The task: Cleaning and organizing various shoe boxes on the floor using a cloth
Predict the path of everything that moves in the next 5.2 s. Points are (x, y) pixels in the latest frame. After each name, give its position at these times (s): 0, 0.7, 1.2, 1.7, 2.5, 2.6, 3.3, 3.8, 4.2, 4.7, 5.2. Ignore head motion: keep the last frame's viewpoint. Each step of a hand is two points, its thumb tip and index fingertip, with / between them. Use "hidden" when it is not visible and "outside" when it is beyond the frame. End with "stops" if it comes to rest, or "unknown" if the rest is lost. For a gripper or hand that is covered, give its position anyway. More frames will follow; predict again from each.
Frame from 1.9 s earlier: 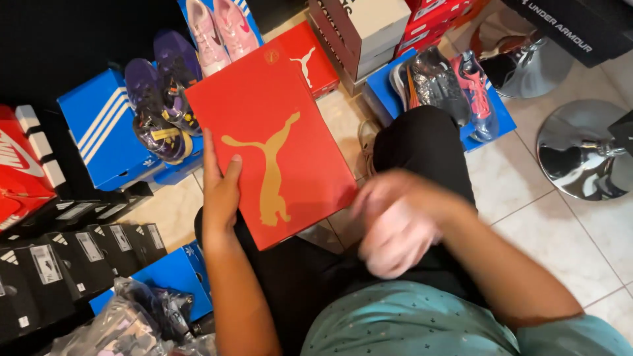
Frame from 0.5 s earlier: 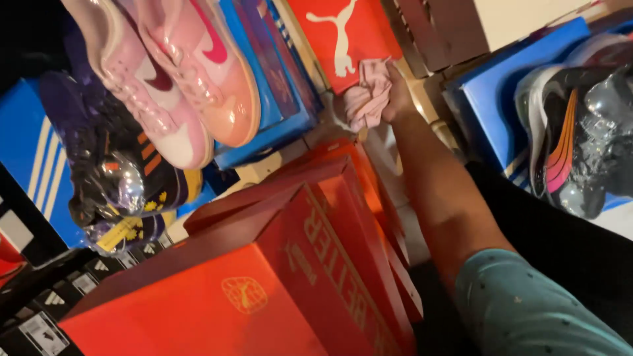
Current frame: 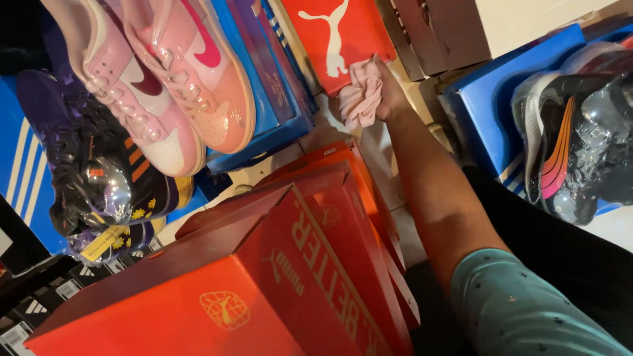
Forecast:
pink cloth: (360, 95) (364, 100) (440, 123) outside hidden outside outside outside outside outside outside
red Puma box with white logo: (334, 35) (349, 21) outside hidden hidden hidden hidden outside outside outside hidden
right hand: (376, 57)/(358, 66) (387, 50)/(388, 64) (548, 58)/(515, 46) unknown

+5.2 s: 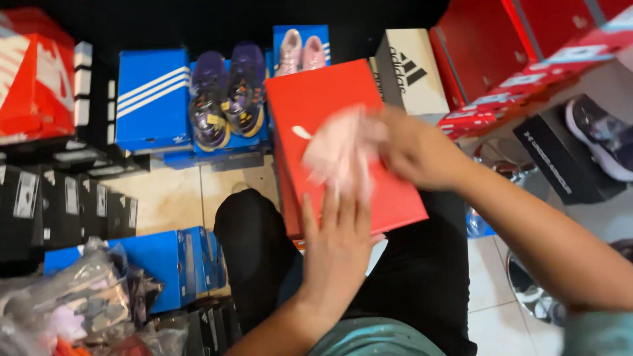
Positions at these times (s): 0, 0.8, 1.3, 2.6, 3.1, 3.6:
pink cloth: (341, 150) (393, 92) (456, 228) (293, 193) (283, 189) (296, 213)
red Puma box with white logo: (341, 148) (364, 146) (365, 139) (383, 154) (354, 161) (364, 171)
left hand: (383, 239)/(362, 188) (384, 238)/(368, 189) (384, 229)/(364, 183) (318, 196)/(310, 173) (323, 195)/(289, 150) (336, 225)/(302, 181)
right hand: (391, 154)/(361, 134) (388, 134)/(382, 112) (431, 257)/(434, 242) (449, 218)/(387, 163) (378, 223)/(392, 162) (400, 241)/(406, 180)

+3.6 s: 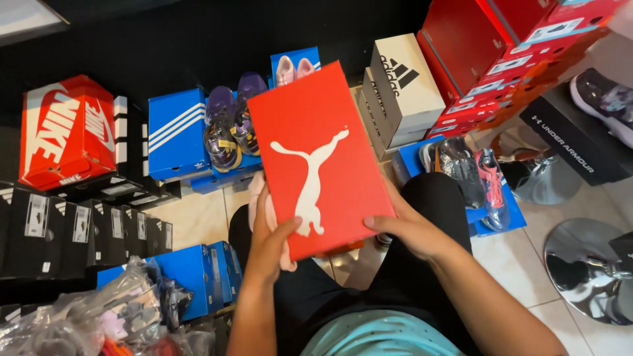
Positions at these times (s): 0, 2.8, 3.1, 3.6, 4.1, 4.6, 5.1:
pink cloth: (265, 208) hidden hidden (213, 119) (235, 208) (269, 171) (314, 77)
red Puma box with white logo: (318, 160) (337, 137) (335, 128) (356, 151) stops
red Puma box with gold logo: (252, 198) (252, 198) (252, 198) (252, 198) (304, 167) (350, 109) (375, 55)
right hand: (363, 223)/(369, 165) (359, 143)/(363, 145) (357, 141)/(364, 139) (362, 128)/(360, 111) (337, 216)/(355, 173) (429, 169)/(431, 157) (421, 80)/(421, 92)

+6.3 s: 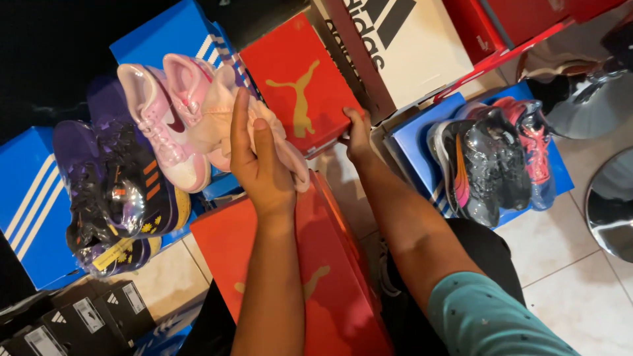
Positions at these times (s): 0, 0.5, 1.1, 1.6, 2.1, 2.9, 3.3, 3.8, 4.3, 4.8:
pink cloth: (237, 124) (233, 122) (157, 247) (252, 313) (267, 341) (222, 242) (224, 226) (198, 239) (247, 305) (265, 298)
red Puma box with gold logo: (297, 87) (301, 85) (298, 227) (298, 227) (298, 227) (298, 227) (298, 227) (298, 227) (298, 227) hidden
red Puma box with gold logo: (292, 272) (292, 272) (292, 272) (298, 287) outside (281, 153) (273, 108) (256, 245) stops
orange Nike box: (314, 253) (314, 253) (314, 253) (314, 253) (314, 253) (314, 253) (314, 253) (314, 253) (306, 238) (328, 240)
left hand: (258, 125)/(245, 90) (257, 119)/(244, 84) (249, 264)/(233, 252) (250, 293)/(246, 264) (291, 341)/(232, 255) (240, 244)/(235, 212) (254, 241)/(260, 207) (243, 255)/(243, 232) (229, 290)/(252, 265) (277, 300)/(251, 252)
right hand: (344, 103)/(353, 107) (345, 105)/(362, 112) (370, 285)/(363, 239) (359, 289)/(360, 242) (523, 351)/(482, 266) (364, 135)/(368, 128) (343, 101)/(357, 105) (338, 173)/(344, 169) (330, 262)/(343, 233) (374, 266)/(376, 217)

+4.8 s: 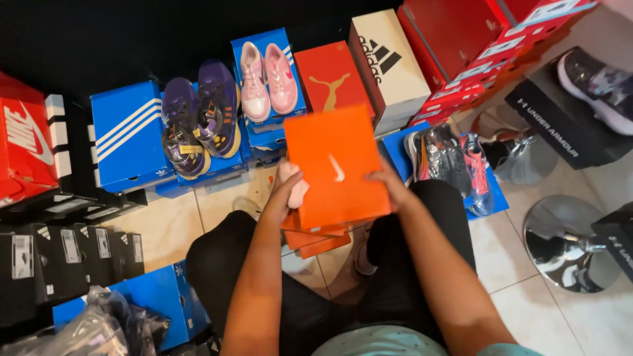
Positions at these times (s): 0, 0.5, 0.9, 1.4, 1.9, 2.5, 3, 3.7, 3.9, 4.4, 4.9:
pink cloth: (293, 184) (310, 150) (308, 140) (310, 153) (288, 197) (299, 158) (288, 142) (269, 217) (285, 233) (284, 209) (292, 199)
orange Nike box: (336, 166) (361, 142) (337, 64) (323, 48) (307, 97) stops
orange Nike box: (312, 233) (312, 233) (312, 233) (312, 233) (319, 191) (373, 126) (355, 53) (353, 86) stops
orange Nike box: hidden hidden (299, 210) (299, 210) (299, 210) (299, 210) (299, 210) (306, 204) (311, 210) (305, 187) (355, 158)
left hand: (307, 167)/(286, 161) (321, 149)/(302, 125) (333, 150)/(318, 125) (333, 164)/(322, 140) (298, 188)/(286, 180) (314, 165)/(303, 131) (310, 147)/(290, 122) (299, 204)/(280, 201) (298, 213)/(281, 219) (291, 195)/(273, 198) (298, 199)/(293, 176)
right hand: (366, 176)/(368, 157) (401, 164)/(405, 140) (376, 84)/(378, 72) (355, 99)/(365, 76) (329, 184)/(343, 183) (406, 133)/(403, 135) (383, 50)/(384, 57) (329, 201)/(342, 202) (321, 206)/(335, 206) (329, 187)/(338, 180) (417, 170)/(405, 141)

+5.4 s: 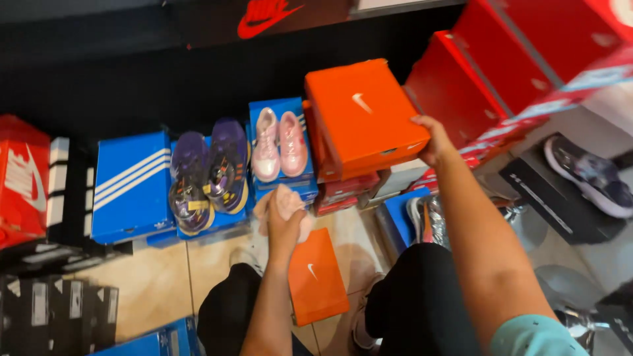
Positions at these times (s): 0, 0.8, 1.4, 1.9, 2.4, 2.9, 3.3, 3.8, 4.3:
pink cloth: (283, 210) (273, 223) (283, 268) (287, 279) (287, 269) (311, 175) (322, 115) (299, 106) (293, 158)
orange Nike box: (364, 114) hidden hidden hidden (310, 63) stops
orange Nike box: (316, 277) (316, 277) (314, 235) (317, 243) (346, 253) (382, 142) (370, 92) (364, 69) (381, 76)
left hand: (306, 211)/(278, 187) (292, 226)/(285, 216) (309, 264)/(293, 261) (305, 268)/(296, 256) (306, 285)/(299, 250) (325, 180)/(314, 144) (346, 111)/(320, 88) (329, 120)/(300, 93) (282, 171)/(292, 168)
right hand: (416, 116)/(408, 117) (343, 229)/(343, 230) (331, 250)/(339, 247) (332, 249)/(342, 244) (376, 253)/(374, 236) (428, 160)/(427, 120) (431, 98)/(417, 92) (410, 110)/(427, 96) (288, 177)/(298, 151)

